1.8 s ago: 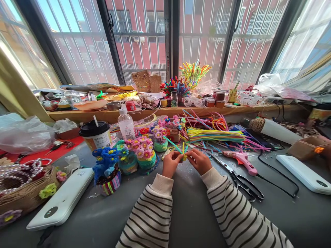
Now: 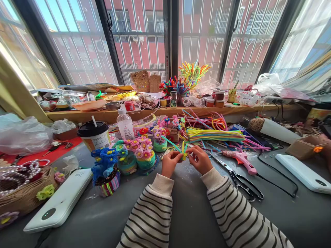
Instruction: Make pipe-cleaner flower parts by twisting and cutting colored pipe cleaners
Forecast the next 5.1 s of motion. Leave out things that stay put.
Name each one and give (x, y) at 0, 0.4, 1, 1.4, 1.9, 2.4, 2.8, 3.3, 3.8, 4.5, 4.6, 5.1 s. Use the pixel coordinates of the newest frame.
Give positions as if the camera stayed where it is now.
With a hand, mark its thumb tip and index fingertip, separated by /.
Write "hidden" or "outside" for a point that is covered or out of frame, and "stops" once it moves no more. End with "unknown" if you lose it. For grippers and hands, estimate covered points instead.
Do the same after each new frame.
right hand: (189, 156)/(186, 154) (188, 156)/(186, 157) (187, 155)/(191, 160) (187, 154)/(187, 157) (188, 156)/(188, 160) (190, 152)/(190, 157) (189, 154)/(189, 155) (190, 153)/(190, 156) (193, 150)/(191, 150) (190, 152)/(191, 152) (190, 153)/(191, 152) (189, 157)/(185, 155)

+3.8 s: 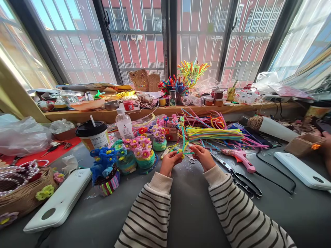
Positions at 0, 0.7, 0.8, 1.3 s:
right hand: (192, 149)/(190, 149) (189, 151)/(190, 151) (189, 152)/(190, 151) (188, 156)/(184, 155)

